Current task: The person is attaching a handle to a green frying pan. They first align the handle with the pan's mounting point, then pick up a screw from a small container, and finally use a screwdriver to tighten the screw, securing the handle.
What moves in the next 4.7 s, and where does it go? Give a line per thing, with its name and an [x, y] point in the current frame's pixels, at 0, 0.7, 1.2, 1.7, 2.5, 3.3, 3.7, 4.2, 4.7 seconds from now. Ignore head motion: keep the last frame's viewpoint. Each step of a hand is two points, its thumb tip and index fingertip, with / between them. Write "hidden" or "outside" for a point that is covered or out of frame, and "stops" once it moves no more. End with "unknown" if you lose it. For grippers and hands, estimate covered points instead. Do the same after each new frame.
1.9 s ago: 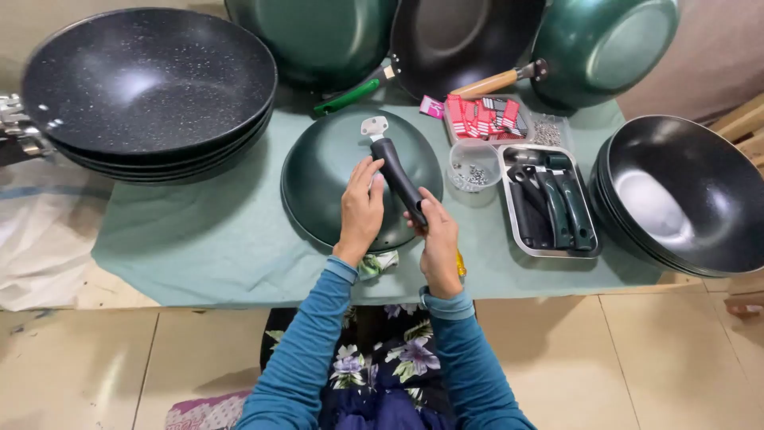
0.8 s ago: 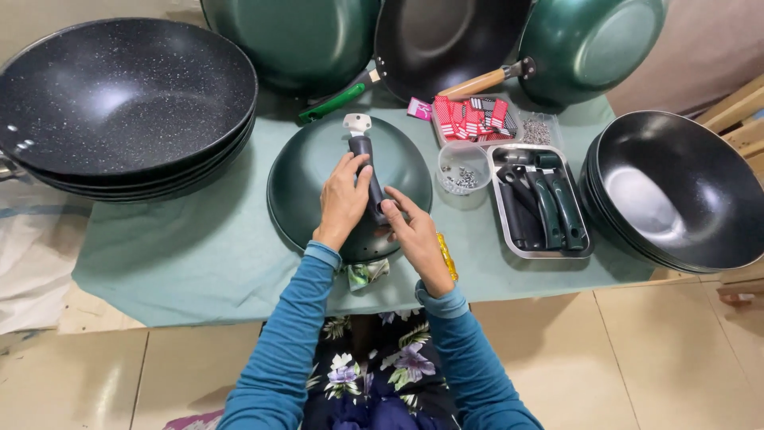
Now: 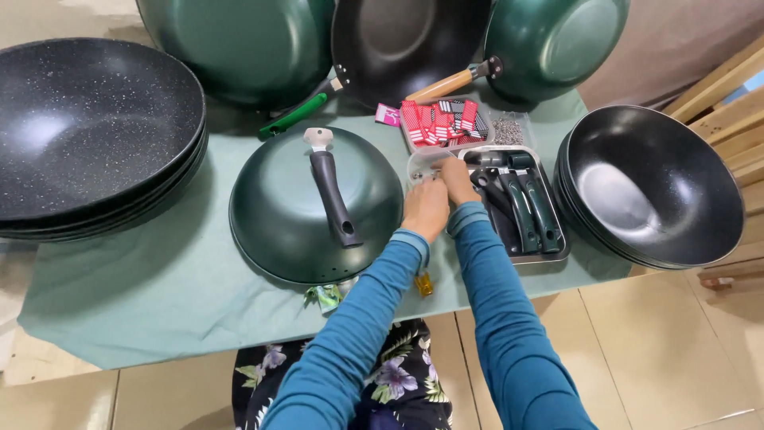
clear plastic cup of screws: [427, 170] [432, 168] [432, 167] [433, 172] [435, 174] [426, 172] [428, 172] [427, 172] [428, 185]
small silver screw and nut: hidden hidden hidden [436, 157] hidden hidden hidden hidden [430, 171]
left hand: [442, 197]/[440, 195] [419, 195]/[420, 194] [424, 200]/[420, 190] [427, 192]/[424, 169] [414, 192]/[419, 173] [407, 195]/[413, 180] [411, 198]/[416, 180] [409, 199]/[413, 180] [405, 227]/[416, 210]
right hand: [437, 171]/[433, 166] [418, 186]/[423, 184] [417, 182]/[423, 182] [439, 158]/[435, 149] [440, 157]/[439, 155] [415, 174]/[413, 173] [426, 170]/[426, 170] [413, 176]/[417, 177] [426, 157]/[426, 155]

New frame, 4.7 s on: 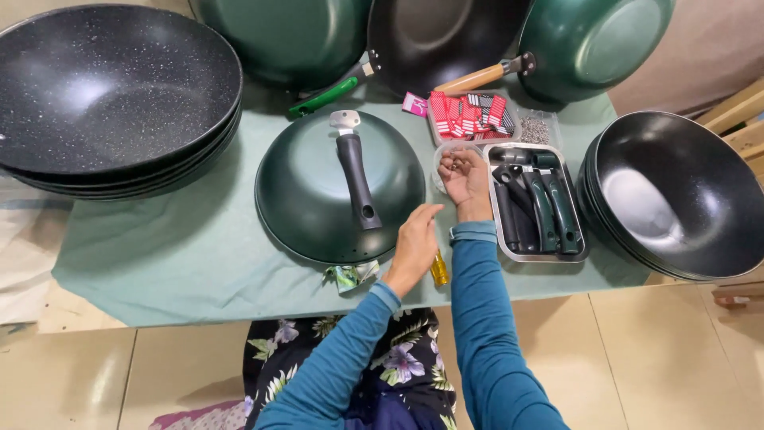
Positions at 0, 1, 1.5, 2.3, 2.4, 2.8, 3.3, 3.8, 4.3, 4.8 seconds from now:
black pan handle with metal bracket: [355, 172] [362, 177] [398, 213] [385, 328] [387, 325] [385, 326] [380, 326] [377, 321] [376, 316] [378, 312]
small silver screw and nut: [457, 166] hidden hidden hidden hidden hidden hidden [410, 286] [400, 268] hidden
left hand: [430, 219]/[443, 203] [337, 268]/[338, 261] [330, 251]/[318, 233] [335, 246]/[337, 271] [341, 247]/[346, 264] [356, 253]/[362, 252] [356, 250]/[362, 253] [357, 248]/[357, 247] [356, 243]/[357, 249] [354, 240]/[355, 250]
right hand: [454, 152]/[455, 149] [366, 199]/[373, 233] [401, 260]/[397, 252] [394, 382]/[393, 334] [393, 382]/[392, 332] [387, 382]/[388, 330] [396, 372]/[389, 328] [416, 301]/[408, 262] [406, 268]/[400, 249] [383, 235]/[378, 229]

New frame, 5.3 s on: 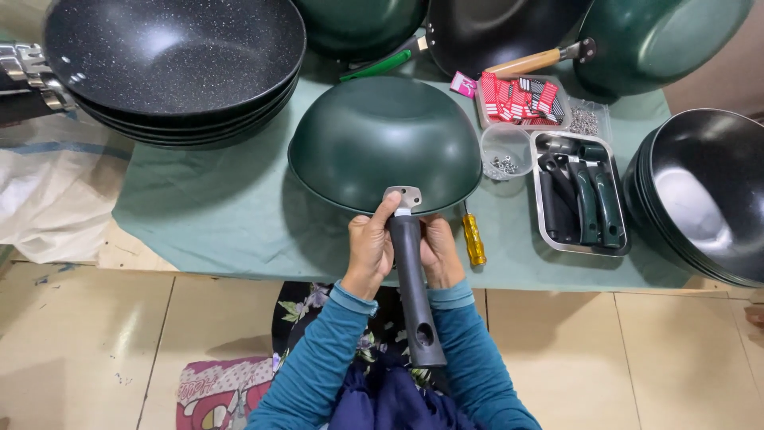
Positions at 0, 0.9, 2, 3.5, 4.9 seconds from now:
right hand: [408, 204]/[407, 192] [450, 223]/[451, 216] [406, 210]/[409, 209] [448, 228]/[453, 202] [405, 195]/[393, 186]

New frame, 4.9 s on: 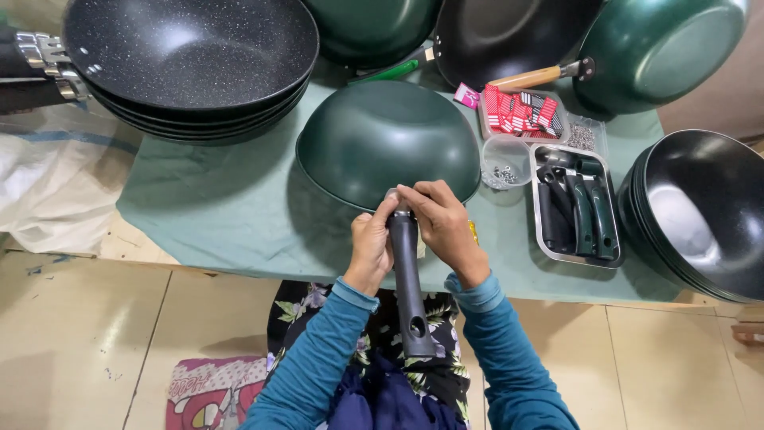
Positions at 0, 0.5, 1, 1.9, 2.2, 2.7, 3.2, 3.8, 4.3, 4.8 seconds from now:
right hand: [411, 196]/[400, 187] [407, 192]/[407, 189] [411, 194]/[404, 189] [445, 197]/[413, 193] [443, 200]/[414, 198] [439, 202]/[418, 211] [409, 195]/[404, 193] [403, 198]/[415, 194] [411, 194]/[407, 187] [407, 194]/[407, 192]

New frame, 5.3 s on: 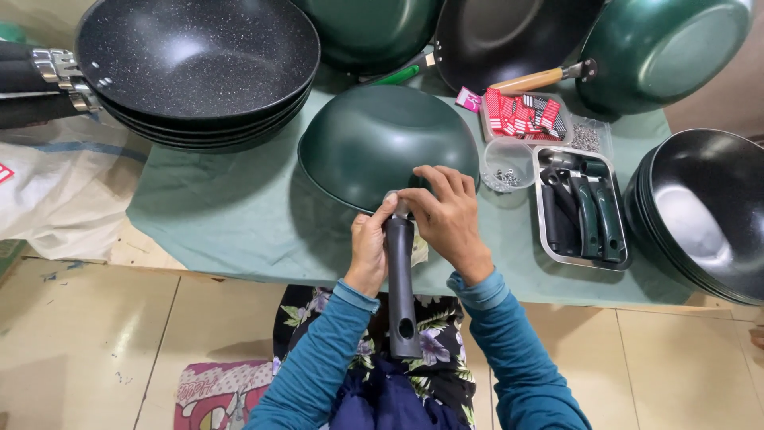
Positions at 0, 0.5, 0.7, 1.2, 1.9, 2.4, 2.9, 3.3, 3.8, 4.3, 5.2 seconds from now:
black pan handle with metal bracket: [400, 275] [402, 275] [403, 277] [403, 277] [402, 275] [391, 278] [377, 284] [376, 286] [375, 278] [375, 270] [375, 270]
left hand: [394, 203]/[390, 206] [396, 203]/[392, 208] [396, 205]/[390, 216] [397, 200]/[389, 219] [391, 201]/[390, 216] [384, 205]/[381, 221] [377, 214]/[371, 227] [371, 217]/[367, 226] [392, 210]/[381, 189] [498, 173]/[505, 170] [499, 175]/[499, 171]
right hand: [404, 194]/[403, 193] [406, 194]/[404, 194] [404, 196]/[406, 196] [405, 199]/[402, 197] [402, 197]/[407, 199] [394, 205]/[397, 204] [383, 219]/[385, 219] [382, 221]/[385, 220] [435, 207]/[435, 201] [519, 172]/[518, 171] [511, 164]/[508, 161]

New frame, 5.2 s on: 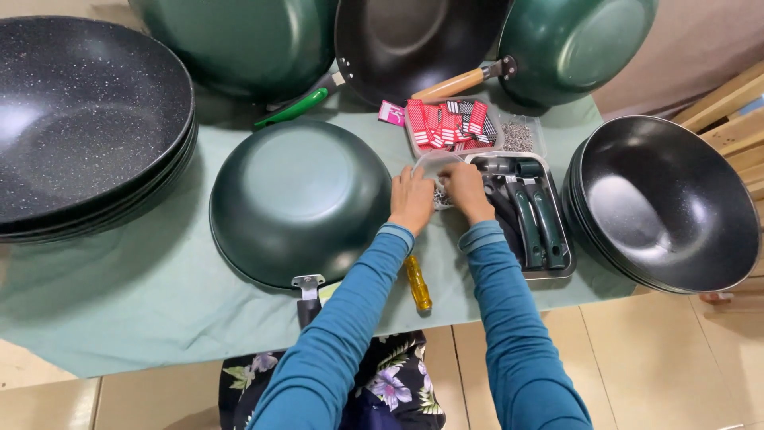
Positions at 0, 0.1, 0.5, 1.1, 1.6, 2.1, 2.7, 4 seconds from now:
black pan handle with metal bracket: [308, 313] [308, 313] [308, 313] [308, 313] [308, 313] [308, 313] [322, 365] [334, 381]
dark green frying pan: [301, 203] [301, 203] [301, 203] [301, 203] [301, 203] [301, 203] [288, 219] [294, 227]
small silver screw and nut: hidden hidden [420, 217] [364, 275] [367, 281] [349, 281] [346, 303] hidden
left hand: [429, 195]/[429, 191] [428, 192]/[430, 186] [409, 222]/[413, 216] [356, 290]/[356, 280] [281, 303]/[287, 295] [281, 287]/[289, 289] [289, 299]/[281, 301] [291, 305]/[292, 302]
right hand: [442, 179]/[438, 176] [440, 175]/[436, 171] [425, 216]/[423, 205] [371, 276]/[370, 266] [374, 279]/[368, 272] [343, 286]/[340, 277] [351, 307]/[348, 295] [334, 294]/[337, 272]

